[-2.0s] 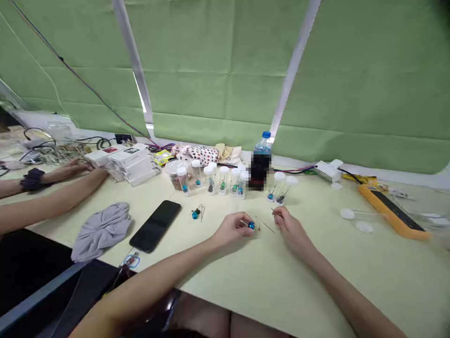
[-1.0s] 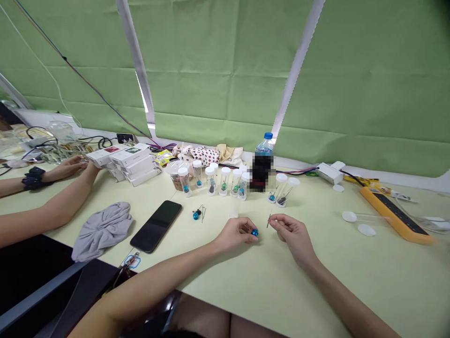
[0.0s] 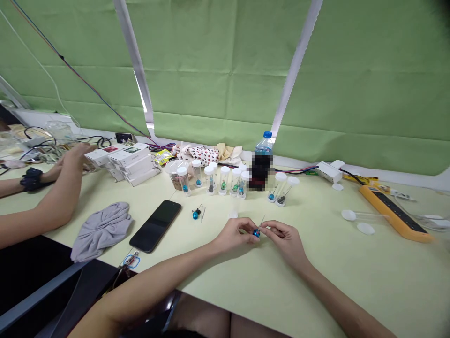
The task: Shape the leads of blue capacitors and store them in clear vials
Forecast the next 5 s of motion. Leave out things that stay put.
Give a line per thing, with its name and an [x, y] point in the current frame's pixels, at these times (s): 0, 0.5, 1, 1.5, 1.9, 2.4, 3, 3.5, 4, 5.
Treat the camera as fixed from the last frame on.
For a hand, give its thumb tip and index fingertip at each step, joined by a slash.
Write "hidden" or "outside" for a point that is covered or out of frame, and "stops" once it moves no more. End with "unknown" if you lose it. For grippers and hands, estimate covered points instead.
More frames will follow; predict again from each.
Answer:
blue capacitor with leads: [257, 233] [252, 223] [252, 222] [253, 222] [253, 224] [253, 225] [253, 225] [252, 227] [252, 228] [251, 234]
thin straight metal pin: [261, 223] [254, 211] [255, 209] [255, 209] [255, 210] [255, 211] [255, 214] [255, 216] [258, 219] hidden
small metal hex key: hidden hidden hidden [260, 223] [261, 225] [260, 226] [259, 228] [258, 228] [258, 231] [257, 233]
left hand: [261, 241]/[258, 235] [257, 231]/[255, 225] [256, 229]/[256, 221] [257, 230]/[257, 222] [257, 231]/[256, 224] [258, 232]/[256, 225] [257, 233]/[256, 225] [256, 233]/[256, 227] [255, 234]/[256, 229] [256, 233]/[255, 238]
right hand: [263, 228]/[262, 231] [271, 222]/[264, 225] [272, 226]/[268, 228] [269, 231]/[263, 231] [268, 233]/[263, 232] [274, 232]/[263, 230] [273, 233]/[263, 231] [272, 233]/[264, 231] [266, 230]/[260, 234] [262, 232]/[259, 234]

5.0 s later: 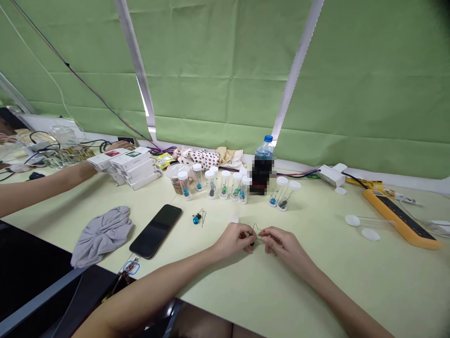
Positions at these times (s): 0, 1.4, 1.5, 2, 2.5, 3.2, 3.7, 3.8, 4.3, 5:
right hand: [264, 238]/[261, 240] [273, 240]/[265, 240] [274, 240]/[266, 241] [267, 241]/[261, 240] [273, 242]/[258, 237] [271, 244]/[258, 239] [269, 240]/[261, 239] [269, 241]/[261, 241] [272, 241]/[261, 240] [267, 241]/[262, 243]

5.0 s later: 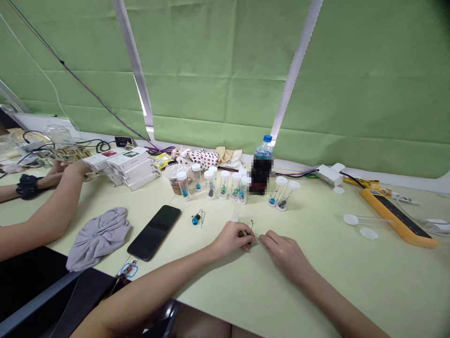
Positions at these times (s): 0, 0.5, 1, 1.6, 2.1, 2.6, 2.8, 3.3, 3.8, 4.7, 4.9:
right hand: [267, 241]/[262, 243] [264, 244]/[254, 236] [270, 243]/[258, 240] [269, 242]/[261, 243] [274, 242]/[265, 247] [266, 242]/[257, 241] [263, 242]/[256, 239] [270, 244]/[259, 243] [268, 242]/[263, 247] [270, 242]/[258, 236] [273, 244]/[257, 237]

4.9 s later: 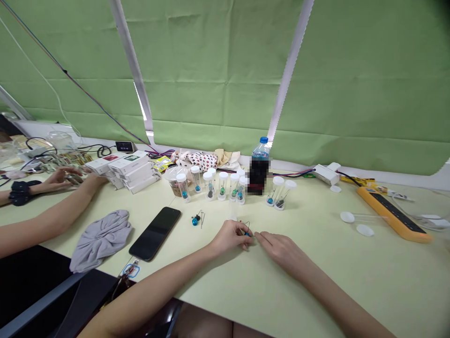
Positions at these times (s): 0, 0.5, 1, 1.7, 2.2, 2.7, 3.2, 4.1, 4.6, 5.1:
blue capacitor with leads: [247, 235] [249, 235] [250, 235] [251, 237] [251, 238] [251, 238] [252, 238] [258, 243] [265, 231] [276, 219]
thin straight metal pin: hidden hidden hidden [253, 228] [254, 227] [254, 229] [257, 227] [265, 236] [277, 225] [289, 217]
small metal hex key: [255, 236] [256, 237] [256, 237] [259, 233] [262, 240] [263, 236] [268, 235] stops
clear plastic vial: [233, 214] [233, 214] [233, 214] [233, 214] [233, 214] [233, 214] [233, 214] [233, 214] [245, 218] [257, 222]
left hand: [256, 240]/[253, 240] [255, 243]/[254, 242] [257, 242]/[253, 241] [256, 244]/[256, 241] [255, 246]/[256, 242] [253, 244]/[258, 241] [248, 241]/[258, 241] [254, 235]/[251, 224] [249, 227]/[249, 211] [253, 233]/[255, 217]
right hand: [271, 242]/[256, 236] [272, 246]/[259, 244] [270, 241]/[262, 242] [278, 236]/[272, 242] [268, 234]/[272, 241] [272, 236]/[270, 242] [270, 230]/[264, 228] [271, 226]/[265, 231] [289, 218]/[285, 221] [304, 214]/[301, 213]

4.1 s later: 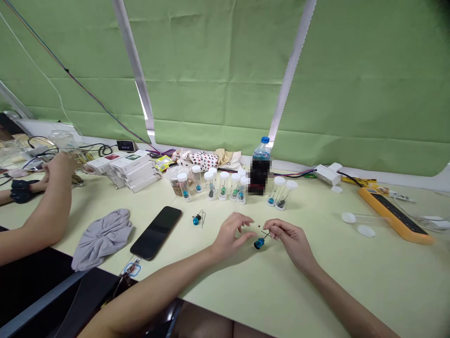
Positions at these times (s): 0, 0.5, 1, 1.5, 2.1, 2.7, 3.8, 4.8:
blue capacitor with leads: [259, 243] [266, 231] [277, 219] [252, 225] [247, 226] [241, 221] [237, 229] [239, 228]
thin straight metal pin: [266, 236] [278, 225] [290, 217] [266, 225] [260, 226] [253, 220] hidden hidden
small metal hex key: [269, 235] [269, 235] [269, 235] [269, 235] [269, 235] [269, 235] [269, 232] [267, 226]
clear plastic vial: [233, 210] [246, 217] [258, 222] [259, 223] [258, 225] [249, 220] [242, 216] [253, 225]
left hand: [255, 234]/[252, 224] [250, 227]/[250, 210] [254, 233]/[256, 217] [253, 232]/[257, 216] [250, 231]/[256, 218] [248, 226]/[252, 212] [246, 217]/[246, 214] [254, 237]/[254, 222]
right hand: [272, 226]/[267, 231] [290, 218]/[286, 221] [305, 214]/[303, 213] [278, 225]/[271, 223] [274, 226]/[271, 229] [279, 233]/[262, 223] [277, 233]/[278, 240] [280, 230]/[272, 225]

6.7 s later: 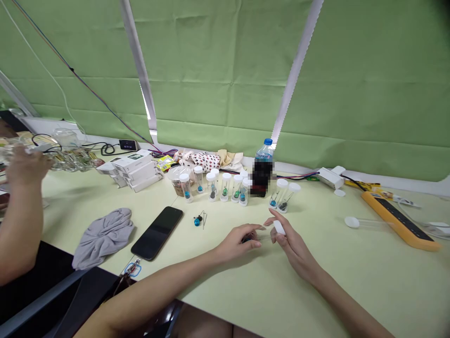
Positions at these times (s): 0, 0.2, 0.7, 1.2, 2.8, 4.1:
blue capacitor with leads: [246, 239] [246, 244] [245, 258] [243, 276] [262, 254] [301, 204]
clear plastic vial: [255, 235] [261, 237] [266, 245] [254, 265] [262, 248] [305, 197]
white vial cap: [278, 228] [280, 231] [282, 237] [272, 246] [265, 233] [312, 186]
left hand: [263, 245]/[266, 230] [265, 248]/[269, 230] [273, 255]/[280, 244] [267, 250]/[267, 266] [283, 264]/[279, 235] [214, 213]/[220, 211]
right hand: [278, 232]/[271, 212] [277, 235]/[268, 221] [273, 238]/[269, 228] [277, 252]/[260, 235] [256, 236]/[253, 227] unknown

